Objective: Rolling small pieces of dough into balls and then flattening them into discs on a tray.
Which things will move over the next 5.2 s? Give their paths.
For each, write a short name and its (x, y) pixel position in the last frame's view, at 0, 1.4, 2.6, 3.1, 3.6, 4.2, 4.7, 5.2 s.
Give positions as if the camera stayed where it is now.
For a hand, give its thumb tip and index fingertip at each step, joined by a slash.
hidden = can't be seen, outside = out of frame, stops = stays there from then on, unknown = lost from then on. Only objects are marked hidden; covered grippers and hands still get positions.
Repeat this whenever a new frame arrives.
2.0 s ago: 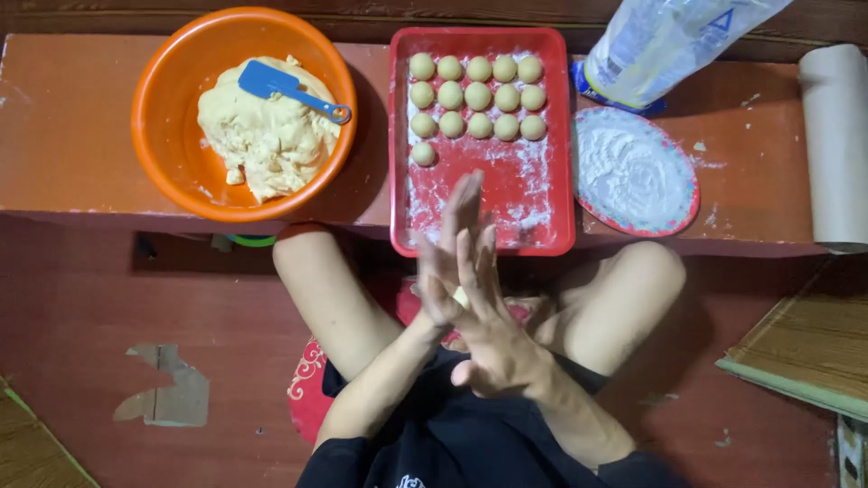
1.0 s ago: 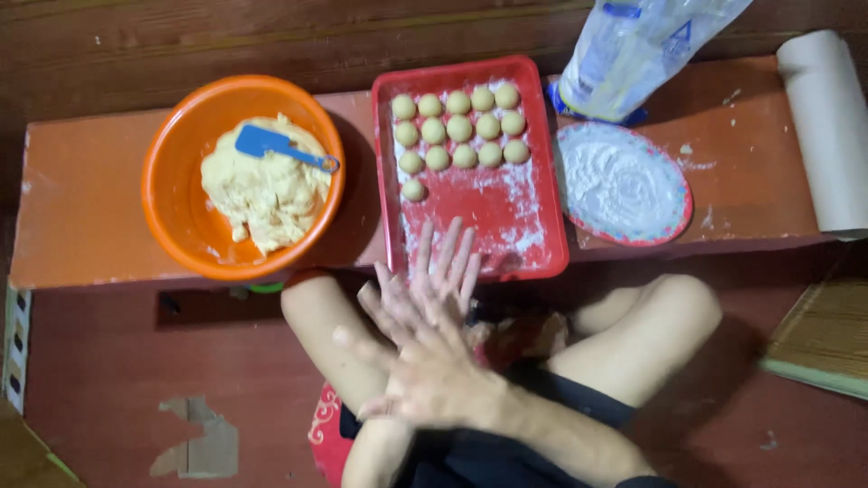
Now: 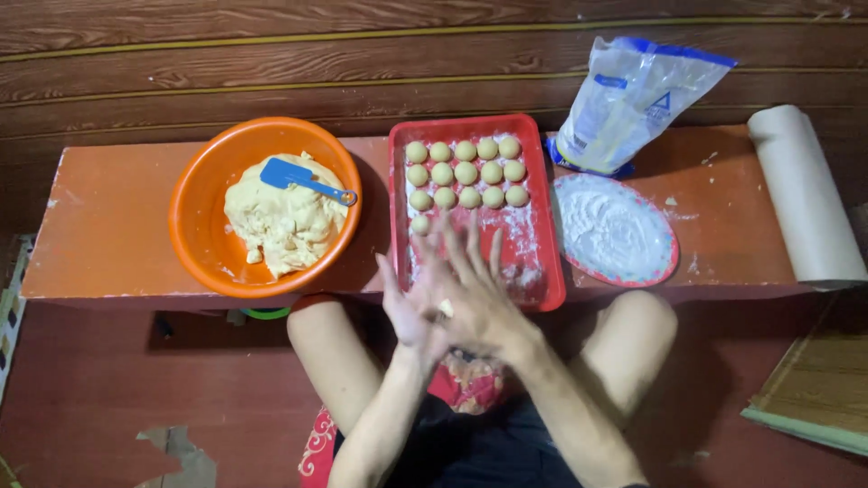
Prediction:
small piece of pale yellow dough: (446, 309) hidden hidden (421, 333) (440, 326) hidden hidden (459, 285)
left hand: (370, 252)/(428, 220) (448, 275)/(515, 243) (346, 273)/(410, 234) (348, 261)/(419, 219) (364, 265)/(413, 224) (404, 261)/(455, 227) (401, 275)/(449, 239) (415, 237)/(461, 270)
right hand: (405, 325)/(411, 236) (467, 322)/(453, 221) (368, 376)/(363, 293) (378, 351)/(389, 263) (396, 346)/(403, 270) (414, 357)/(415, 270) (429, 376)/(423, 300) (563, 267)/(562, 240)

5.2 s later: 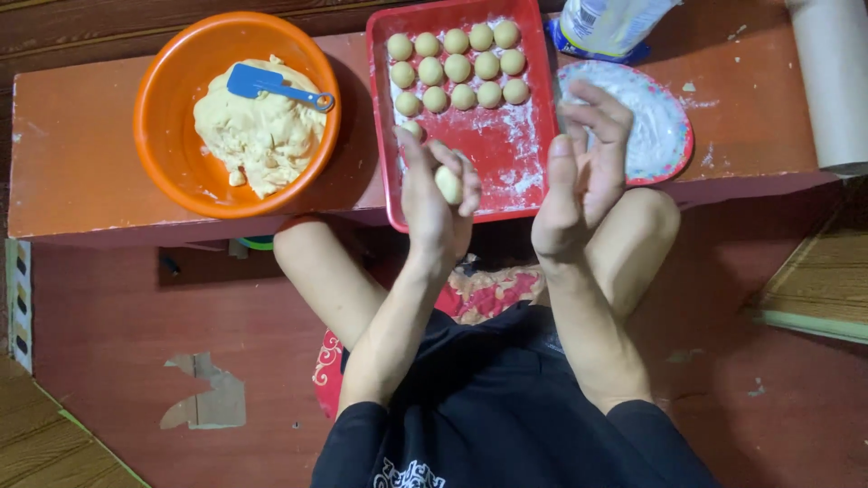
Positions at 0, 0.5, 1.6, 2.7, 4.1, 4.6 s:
small piece of pale yellow dough: (449, 184) (449, 162) (455, 126) (460, 77) (496, 97) (462, 112)
left hand: (397, 132)/(450, 168) (457, 163)/(461, 135) (453, 128)/(461, 106) (462, 81)/(449, 62) (477, 112)/(450, 67) (459, 109)/(459, 90)
right hand: (561, 144)/(560, 113) (481, 151)/(468, 129) (435, 148)/(445, 96) (465, 81)/(477, 57) (506, 84)/(506, 74) (464, 112)/(470, 89)

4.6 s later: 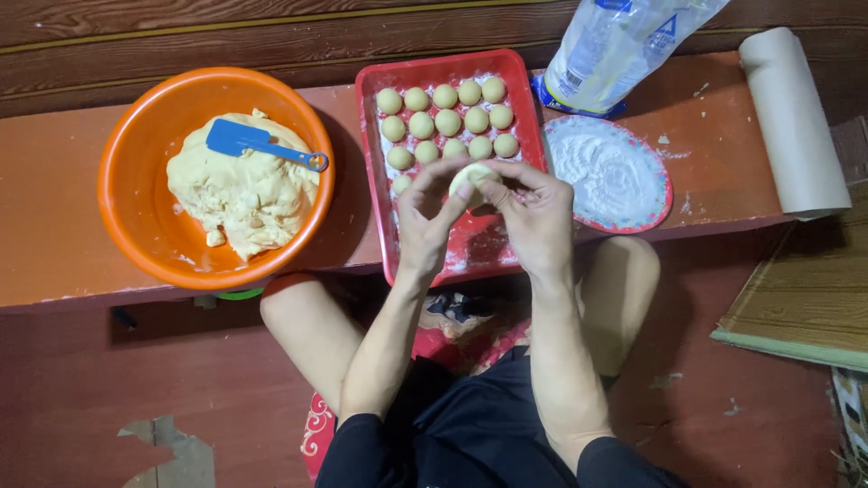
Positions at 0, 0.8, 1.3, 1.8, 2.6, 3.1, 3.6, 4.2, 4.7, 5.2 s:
small piece of pale yellow dough: (473, 182) (477, 172) (477, 187) (480, 189) (493, 189) (480, 202) (472, 197) (469, 175) (475, 185) (460, 185)
left hand: (472, 181)/(469, 160) (481, 180)/(459, 143) (486, 188)/(480, 180) (494, 188)/(482, 159) (483, 180)/(489, 179) (480, 195)/(476, 185) (483, 204)/(467, 167) (477, 181)/(470, 170) (481, 188)/(472, 169) (452, 173)/(448, 157)
right hand: (475, 182)/(479, 158) (486, 183)/(494, 151) (487, 186)/(485, 159) (498, 187)/(488, 167) (491, 183)/(481, 163) (483, 208)/(490, 161) (482, 182)/(481, 167) (483, 184)/(484, 168) (474, 191)/(483, 158) (472, 191)/(479, 172)

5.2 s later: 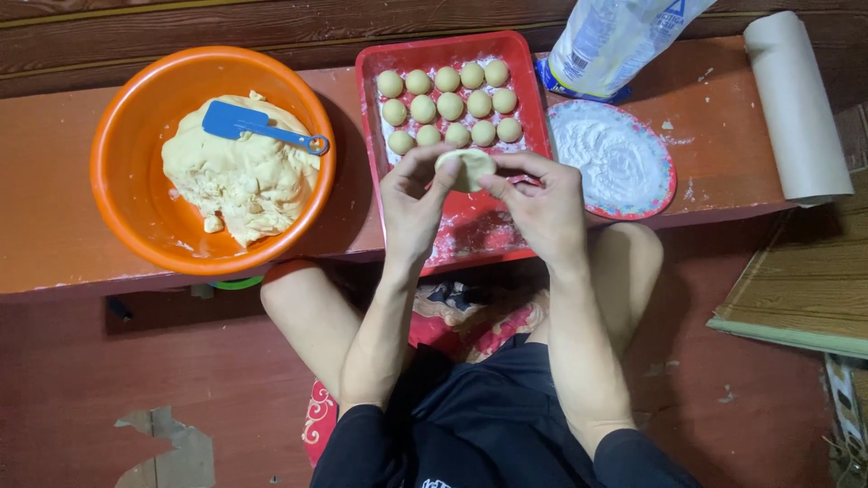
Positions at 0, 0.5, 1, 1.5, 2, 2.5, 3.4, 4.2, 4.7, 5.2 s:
small piece of pale yellow dough: (465, 169) (456, 167) (468, 173) (489, 182) (484, 183) (486, 176) (486, 184) (489, 183) (502, 183) (533, 162)
left hand: (457, 158)/(452, 141) (462, 169)/(454, 155) (469, 172)/(468, 162) (489, 191)/(473, 152) (494, 196)/(468, 148) (489, 192)/(476, 162) (489, 194)/(479, 173) (490, 193)/(483, 183) (500, 221)/(482, 160) (473, 196)/(458, 152)
right hand: (478, 176)/(484, 156) (465, 177)/(484, 140) (463, 182)/(474, 158) (487, 182)/(491, 150) (485, 189)/(491, 143) (496, 174)/(508, 135) (494, 183)/(504, 149) (500, 175)/(514, 129) (515, 165)/(499, 154) (553, 153)/(545, 136)

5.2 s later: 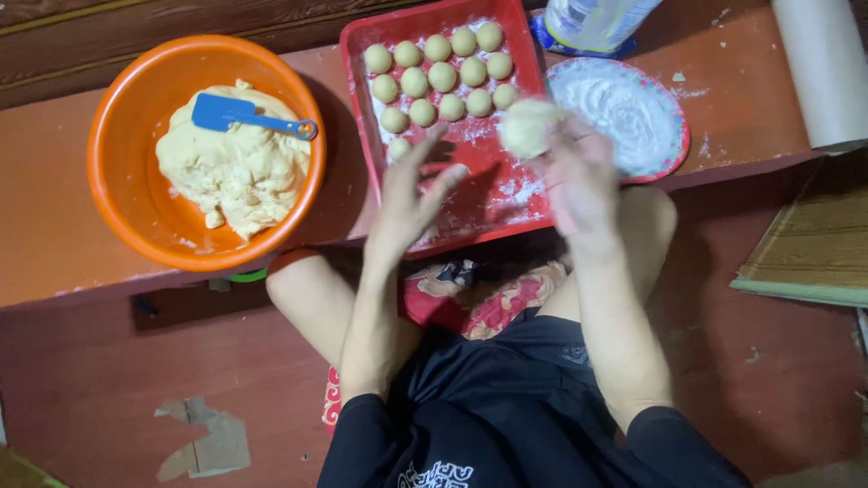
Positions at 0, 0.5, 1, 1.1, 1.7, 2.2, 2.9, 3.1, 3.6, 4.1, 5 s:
small piece of pale yellow dough: (529, 129) (439, 146) (408, 139) (399, 135) (398, 135) (402, 136) (404, 138) (412, 138) (407, 142) (419, 143) (427, 144)
left hand: (467, 170)/(449, 125) (441, 148)/(437, 142) (411, 138)/(407, 133) (401, 141)/(401, 135) (399, 132)/(397, 126) (402, 136)/(401, 127) (408, 139)/(404, 133) (414, 142)/(410, 137) (410, 144)/(407, 138) (425, 154)/(419, 139) (430, 148)/(429, 138)
right hand: (549, 117)/(540, 100) (618, 131)/(623, 106) (594, 121)/(588, 117) (587, 110)/(582, 106) (458, 180)/(458, 171) (416, 236)/(442, 214) (444, 195)/(476, 165) (420, 232)/(433, 203) (463, 164)/(492, 134) (445, 228)/(475, 197) (448, 229)/(462, 212)

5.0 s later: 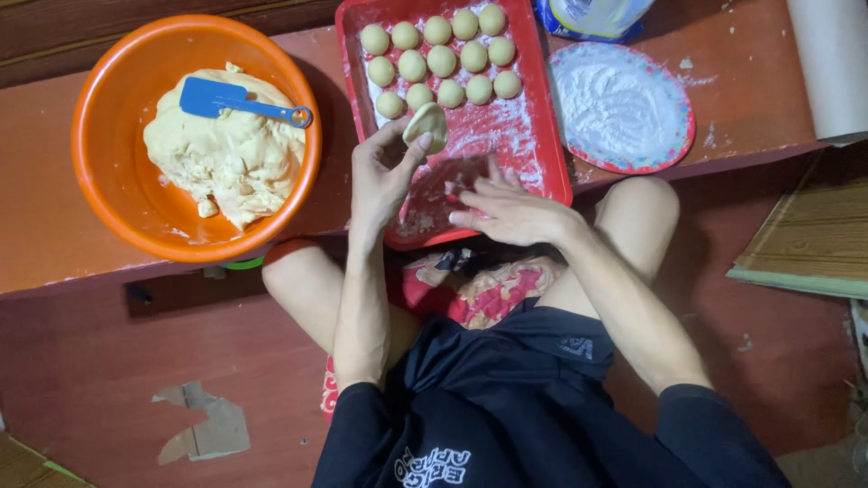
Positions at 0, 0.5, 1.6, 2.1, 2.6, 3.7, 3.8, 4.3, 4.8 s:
small piece of pale yellow dough: (426, 129) (472, 150) (463, 158) (461, 155) (456, 158) (461, 166) stops
left hand: (429, 133)/(428, 122) (448, 136)/(440, 118) (410, 135)/(401, 117) (411, 134)/(401, 115) (409, 144)/(401, 123) (413, 147)/(404, 127) (414, 149)/(402, 126) (413, 147)/(402, 127) (417, 145)/(406, 132)
right hand: (447, 217)/(461, 199) (481, 150)/(481, 139) (438, 219)/(449, 165) (419, 210)/(445, 160) (423, 196)/(452, 162) (465, 188)/(462, 157) (467, 183)/(482, 121) (465, 181)/(466, 103) (452, 180)/(459, 90)

